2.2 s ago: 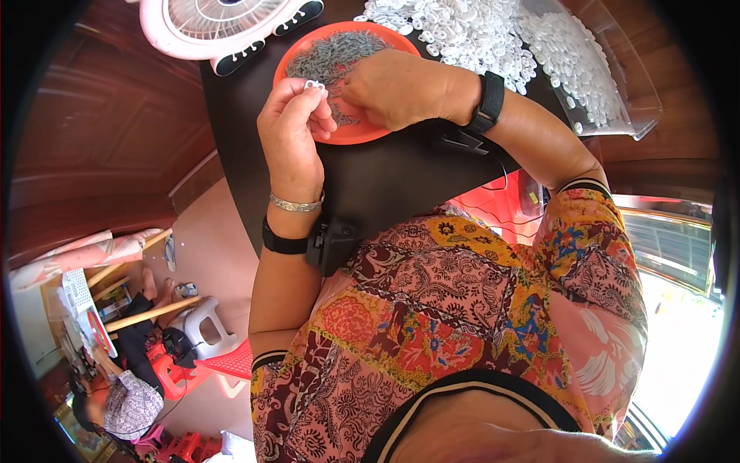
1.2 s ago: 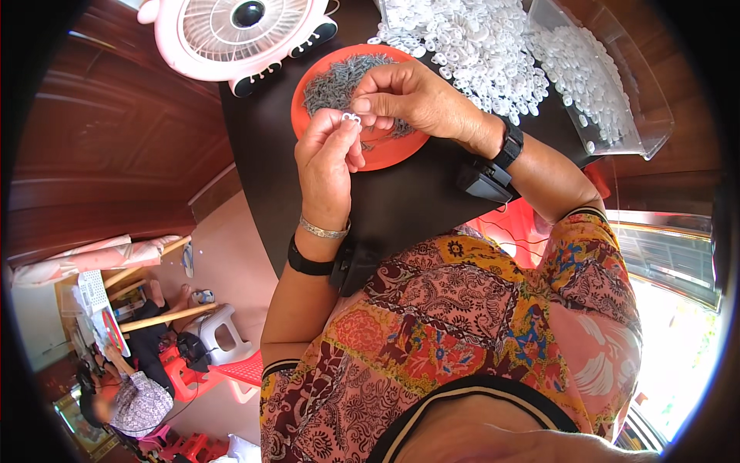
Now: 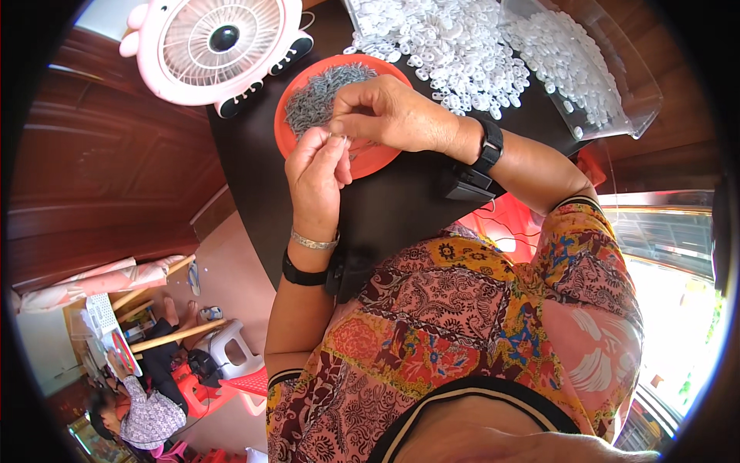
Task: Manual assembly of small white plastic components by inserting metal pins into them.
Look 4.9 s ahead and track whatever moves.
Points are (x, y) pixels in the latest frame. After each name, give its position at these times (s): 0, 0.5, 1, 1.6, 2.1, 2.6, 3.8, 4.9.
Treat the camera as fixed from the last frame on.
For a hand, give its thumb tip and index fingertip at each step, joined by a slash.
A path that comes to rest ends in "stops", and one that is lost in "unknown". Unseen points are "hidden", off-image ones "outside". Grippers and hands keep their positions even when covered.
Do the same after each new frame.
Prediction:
white plastic clip base: (339, 137) (343, 140) (323, 131) (339, 135) (320, 132) (319, 133) (324, 132) (328, 134)
white oval plastic cap: hidden hidden hidden (376, 66) (330, 125) (332, 128) (333, 112) (326, 126)
small metal pin: hidden hidden hidden (340, 127) hidden hidden (326, 123) (325, 129)
left hand: (336, 136)/(344, 148) (341, 135)/(347, 150) (323, 131)/(330, 146) (334, 135)/(346, 144) (310, 135)/(330, 138) (308, 136)/(326, 138) (322, 133)/(332, 145) (326, 136)/(334, 149)
right hand: (337, 129)/(346, 131) (341, 132)/(351, 133) (421, 61)/(427, 61) (375, 59)/(371, 54) (340, 120)/(330, 117) (347, 131)/(334, 125) (343, 112)/(332, 110) (336, 129)/(330, 124)

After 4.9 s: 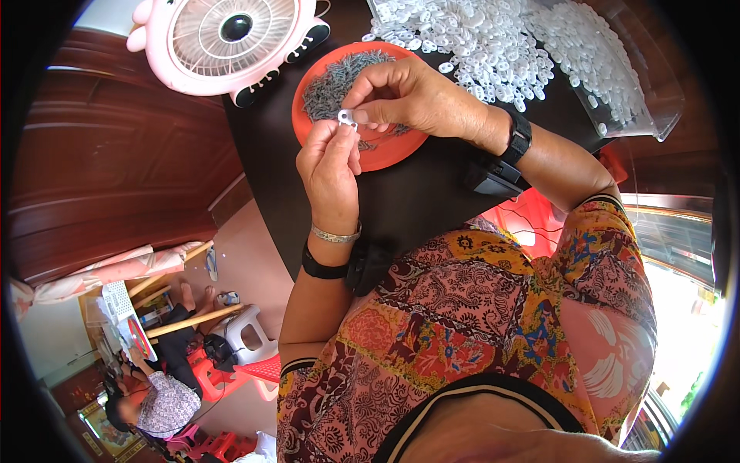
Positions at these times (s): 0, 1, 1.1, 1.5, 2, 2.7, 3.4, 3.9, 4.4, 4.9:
white plastic clip base: (348, 124) (356, 131) (357, 132) (357, 134) (360, 134) hidden hidden hidden hidden hidden
white oval plastic cap: (346, 116) (351, 120) (353, 123) (357, 128) (360, 132) hidden hidden hidden hidden hidden
left hand: (347, 125)/(355, 139) (341, 120)/(360, 132) (339, 122)/(358, 135) (337, 126)/(353, 147) (339, 130)/(358, 152) (330, 124)/(356, 133) (335, 126)/(356, 136) (335, 125)/(357, 136) (331, 124)/(354, 133) (329, 122)/(351, 131)
right hand: (357, 119)/(350, 114) (359, 150)/(347, 124) (359, 149)/(348, 122) (360, 151)/(354, 130) (363, 150)/(358, 139) outside (435, 44)/(439, 43) (457, 38)/(453, 36) (447, 58)/(449, 55) (446, 33)/(443, 27)

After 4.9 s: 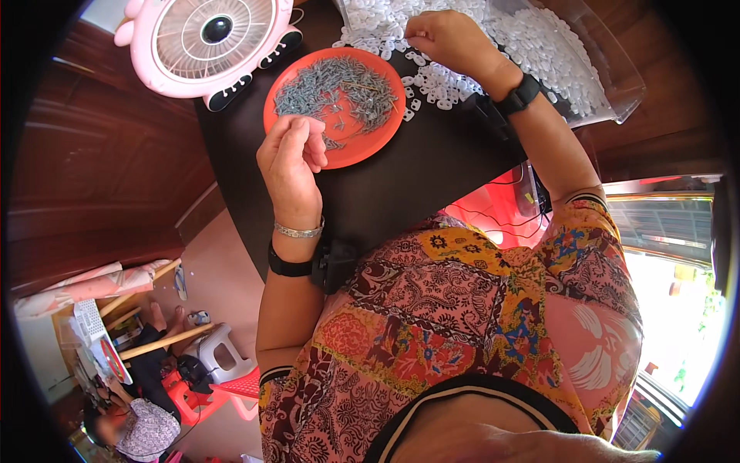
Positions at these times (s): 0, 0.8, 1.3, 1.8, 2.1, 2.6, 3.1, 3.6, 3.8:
white plastic clip base: hidden (324, 120) (319, 116) (314, 119) (301, 121) (294, 117) (311, 118) (317, 118) (318, 119)
left hand: (300, 121)/(320, 129) (321, 121)/(328, 128) (322, 121)/(330, 130) (304, 118)/(318, 121) (295, 119)/(305, 123) (291, 119)/(301, 128) (310, 121)/(318, 131) (317, 119)/(324, 128) (318, 119)/(326, 128)
right hand: (411, 39)/(409, 34) (325, 114)/(322, 115) (326, 116)/(324, 114) (329, 127)/(319, 116) (337, 113)/(326, 106) (346, 116)/(345, 114) (339, 79)/(331, 79) (321, 99)/(324, 108) (319, 104)/(324, 115)

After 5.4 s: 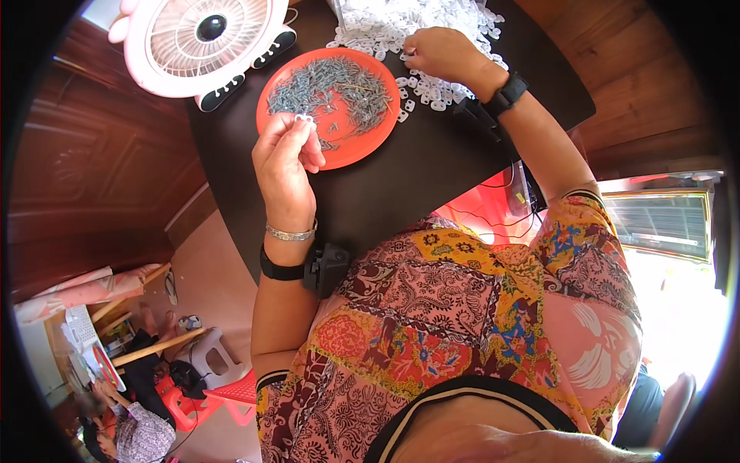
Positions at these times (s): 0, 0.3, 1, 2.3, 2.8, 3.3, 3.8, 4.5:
white plastic clip base: (304, 118) (304, 119) (311, 120) (292, 131) (291, 140) (295, 139) (300, 139) (302, 136)
white oval plastic cap: hidden hidden (346, 71) (294, 106) (292, 120) (294, 124) (296, 124) (301, 121)
small metal pin: (306, 111) (306, 112) (312, 112) (293, 121) (291, 131) (296, 132) (299, 132) (301, 129)
left hand: (299, 121)/(310, 131) (300, 122)/(311, 132) (306, 124)/(316, 131) (293, 133)/(299, 139) (288, 143)/(296, 147) (294, 140)/(301, 147) (299, 140)/(307, 147) (301, 137)/(307, 145)
right hand: (412, 58)/(414, 54) (413, 54)/(416, 51) (345, 70)/(338, 69) (306, 98)/(293, 95) (303, 115)/(293, 111) (303, 122)/(295, 118) (306, 123)/(299, 120) (310, 118)/(304, 117)

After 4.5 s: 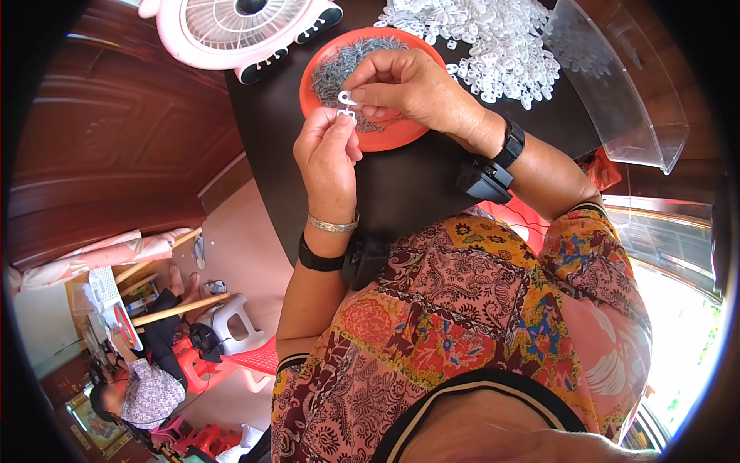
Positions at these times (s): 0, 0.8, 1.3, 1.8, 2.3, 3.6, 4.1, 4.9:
clear plastic bin: (617, 83) (617, 83) (617, 83) (617, 83) (617, 83) (617, 83) (631, 91) (637, 92)
white plastic clip base: (347, 113) (342, 114) (351, 121) (355, 125) (349, 131) hidden hidden hidden
white oval plastic cap: (347, 98) (342, 106) (344, 112) (355, 120) (348, 125) hidden hidden hidden
left hand: (346, 114)/(352, 123) (335, 118)/(349, 121) (338, 115)/(356, 119) (337, 121)/(359, 127) (330, 125)/(345, 148) (333, 126)/(358, 136) (335, 128)/(359, 137) outside
right hand: (357, 96)/(350, 94) (353, 120)/(345, 107) (354, 132)/(345, 110) (355, 139)/(346, 117) (353, 149)/(338, 125) (615, 78)/(624, 63) (623, 85)/(630, 89) (646, 174)/(657, 173)

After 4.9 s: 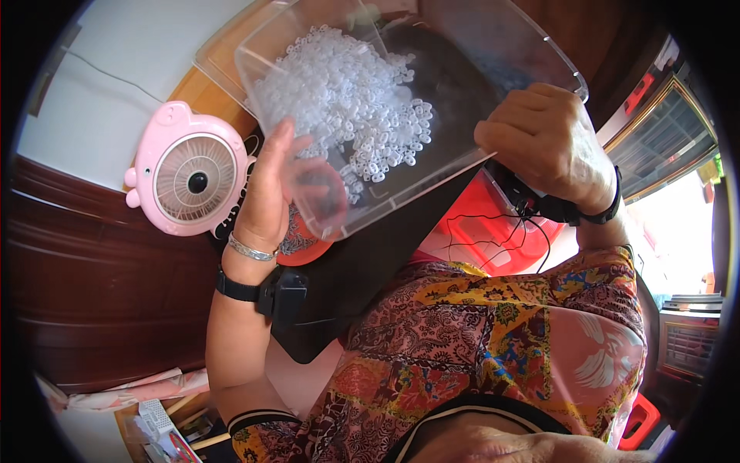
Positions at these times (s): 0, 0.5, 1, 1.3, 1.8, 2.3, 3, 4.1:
clear plastic bin: (399, 110) (373, 128) (250, 239) (246, 246) (259, 245) (261, 250) (247, 254) (244, 244)
left hand: (276, 126)/(293, 124) (236, 208)/(243, 165) (200, 349)/(193, 288) (204, 353)/(193, 300) (213, 357)/(201, 300) (208, 361)/(199, 306) (212, 359)/(197, 315) (205, 350)/(196, 309)
right hand: (495, 145)/(497, 136) (553, 1)/outside (386, 61)/(377, 60) (386, 57)/(376, 55) (386, 69)/(381, 67) (360, 110)/(366, 95) (387, 69)/(390, 58) (375, 80)/(380, 70)

